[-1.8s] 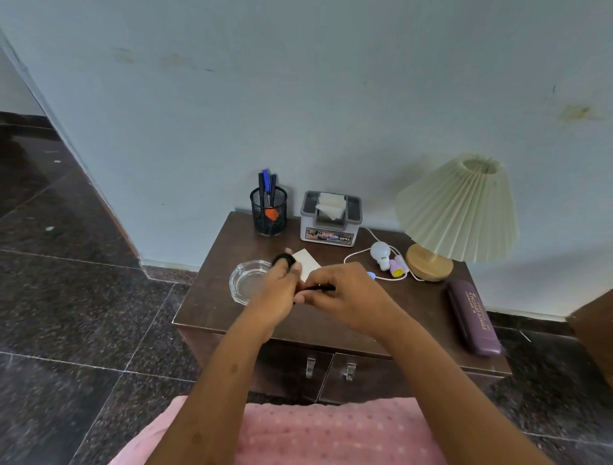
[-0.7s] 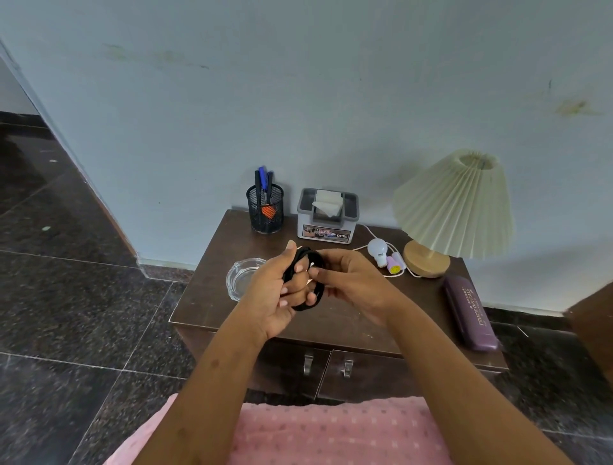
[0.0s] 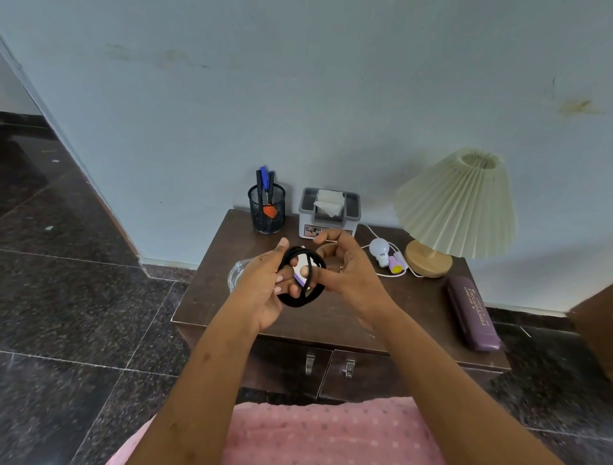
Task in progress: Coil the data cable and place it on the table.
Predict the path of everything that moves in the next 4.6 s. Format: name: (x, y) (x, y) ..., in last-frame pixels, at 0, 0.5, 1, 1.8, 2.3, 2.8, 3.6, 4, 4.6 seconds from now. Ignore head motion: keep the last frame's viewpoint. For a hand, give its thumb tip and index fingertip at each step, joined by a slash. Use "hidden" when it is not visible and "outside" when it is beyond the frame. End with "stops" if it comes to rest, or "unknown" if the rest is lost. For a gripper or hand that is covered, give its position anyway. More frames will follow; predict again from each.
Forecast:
black data cable: (302, 277) (314, 280) (328, 285) (310, 272) (309, 262) (311, 263) (306, 260) (330, 281) (366, 313)
left hand: (287, 237)/(299, 262) (307, 243)/(312, 268) (321, 252)/(318, 283) (293, 240)/(301, 265) (292, 241)/(305, 256) (303, 247)/(302, 250) (287, 245)/(302, 252) (317, 285)/(325, 277) (343, 316)/(341, 307)
right hand: (301, 270)/(311, 244) (334, 233)/(311, 248) (350, 224)/(329, 236) (309, 271)/(304, 258) (312, 262)/(312, 233) (315, 254)/(310, 231) (324, 253)/(309, 253) (344, 279)/(333, 272) (383, 334)/(391, 298)

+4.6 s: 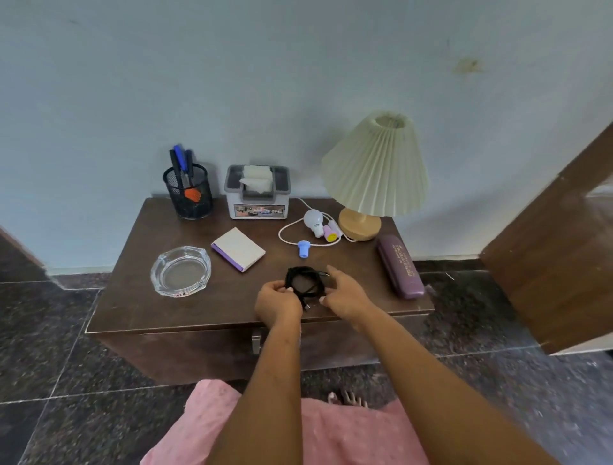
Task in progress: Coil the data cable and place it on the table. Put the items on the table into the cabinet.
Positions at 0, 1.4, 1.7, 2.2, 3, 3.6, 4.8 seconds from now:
brown cabinet door: (354, 343) (357, 338) (368, 345) (375, 363) (404, 363) (411, 368) (411, 368)
brown cabinet door: (196, 356) (196, 356) (196, 356) (196, 356) (196, 356) (196, 357) (108, 420)
left hand: (285, 291)/(281, 283) (273, 337)/(269, 327) (301, 346)/(294, 353) (341, 422)/(326, 416) (434, 431)/(443, 436) (251, 356)/(247, 347) outside
right hand: (323, 301)/(329, 266) (293, 359)/(289, 351) (301, 401)/(299, 386) (361, 374)/(360, 378) (442, 393)/(448, 374) (275, 357)/(283, 326) outside

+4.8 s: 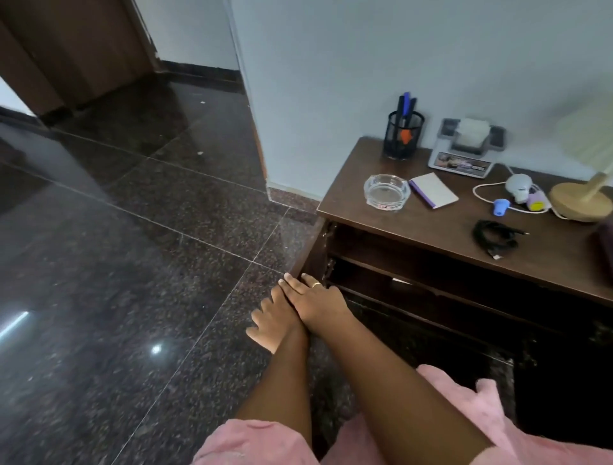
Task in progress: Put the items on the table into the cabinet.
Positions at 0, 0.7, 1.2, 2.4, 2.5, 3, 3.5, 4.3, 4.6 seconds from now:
black data cable: (495, 237) (495, 237) (495, 237) (495, 237) (495, 237) (495, 237) (495, 237) (385, 279) (388, 268)
brown cabinet door: (302, 278) (294, 295) (287, 294) stops
clear glass ashtray: (386, 192) (386, 192) (386, 191) (362, 261) (363, 258) (356, 252) (358, 243) stops
left hand: (283, 299)/(275, 288) (302, 306)/(285, 274) (366, 197)/(356, 184) (352, 261)/(345, 254) (348, 255)/(345, 244) (347, 250)/(346, 240) (375, 252)/(365, 244) (382, 283)/(378, 278) (376, 276)/(372, 269)
right hand: (294, 298)/(280, 274) (326, 281)/(317, 240) (395, 199)/(401, 194) (380, 263)/(377, 262) (379, 264)/(377, 265) (359, 258)/(364, 252) (426, 236)/(421, 219) (403, 294)/(390, 280) (407, 287)/(388, 273)

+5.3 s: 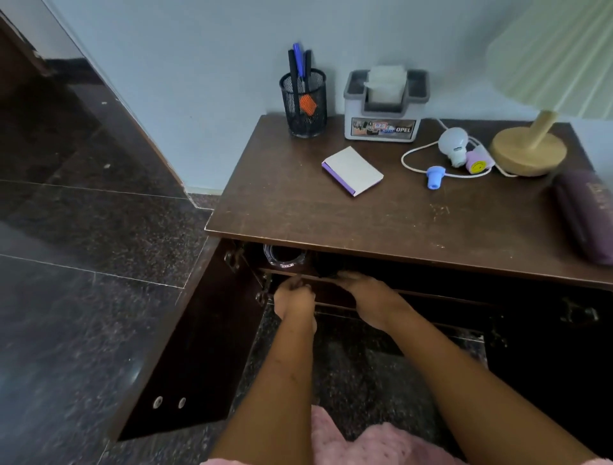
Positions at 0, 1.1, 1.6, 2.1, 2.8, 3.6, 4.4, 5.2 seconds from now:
small white and purple notebook: (352, 172) (348, 170) (349, 233) (363, 326) (385, 276) (372, 268) stops
purple glasses case: (586, 216) (586, 216) (586, 216) (586, 216) (586, 216) (586, 216) (589, 215) (529, 195)
left hand: (307, 289)/(300, 276) (320, 256)/(321, 242) (341, 250)/(353, 253) (352, 329)/(354, 322) (372, 303)/(368, 286) (369, 315)/(370, 299) (555, 281)/(548, 250) (500, 247)/(499, 238)
right hand: (362, 299)/(331, 272) (337, 194)/(358, 165) (350, 263)/(368, 233) (372, 349)/(367, 341) (397, 298)/(383, 279) (405, 320)/(398, 291) (598, 261)/outside (542, 236)/(573, 220)

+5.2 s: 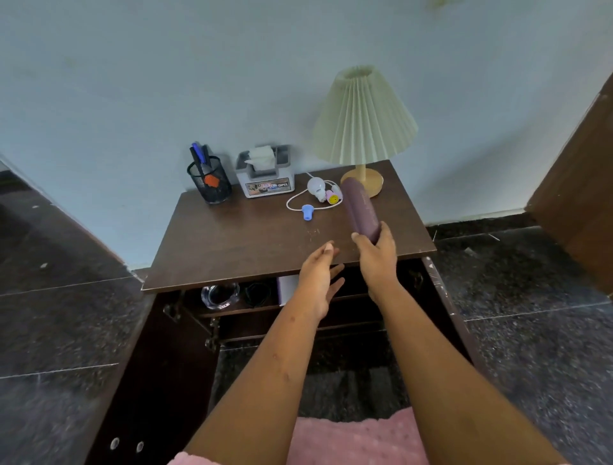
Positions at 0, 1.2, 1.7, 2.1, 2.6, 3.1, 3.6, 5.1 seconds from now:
purple glasses case: (360, 211) (330, 287) (326, 289) stops
small pink bottle with yellow base: (332, 197) (332, 197) (332, 197) (332, 197) (332, 197) (332, 197) (332, 197) (299, 225)
left hand: (331, 246)/(336, 241) (320, 295)/(327, 287) (315, 293)/(317, 284) (305, 294)/(306, 282) (291, 305)/(295, 291) (286, 300)/(292, 290) (298, 292)/(301, 284) (299, 224)/(296, 221)
right hand: (353, 234)/(375, 220) (323, 292)/(340, 290) (321, 301)/(333, 282) (333, 301)/(334, 277) (326, 298)/(311, 279) (325, 296)/(313, 282) (318, 283)/(312, 280) (298, 230)/(301, 223)

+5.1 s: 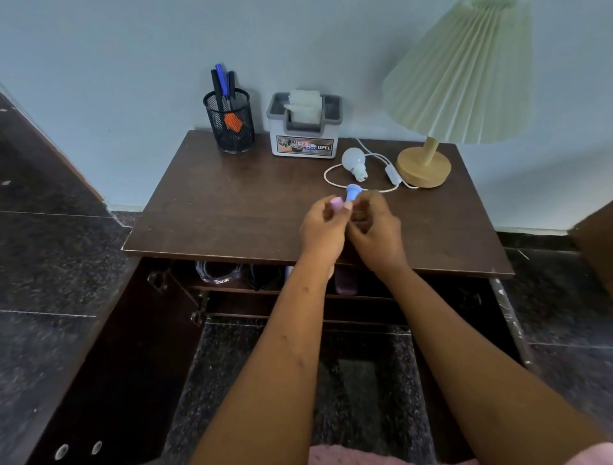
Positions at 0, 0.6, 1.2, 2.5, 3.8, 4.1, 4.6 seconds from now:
small pink bottle with yellow base: (336, 204) (308, 208) (357, 257) (370, 282) (377, 278) stops
small blue bottle: (352, 193) (344, 200) (381, 250) (407, 284) (408, 284) (415, 285) hidden
left hand: (348, 206)/(341, 201) (304, 201)/(310, 203) (362, 256)/(361, 254) (366, 282)/(364, 279) (362, 288)/(355, 272) (389, 303)/(372, 307) (330, 200)/(327, 190)
right hand: (343, 214)/(350, 205) (342, 200)/(343, 197) (384, 251)/(377, 239) (410, 288)/(400, 275) (403, 286)/(405, 279) (370, 293)/(371, 292) (360, 207)/(360, 192)

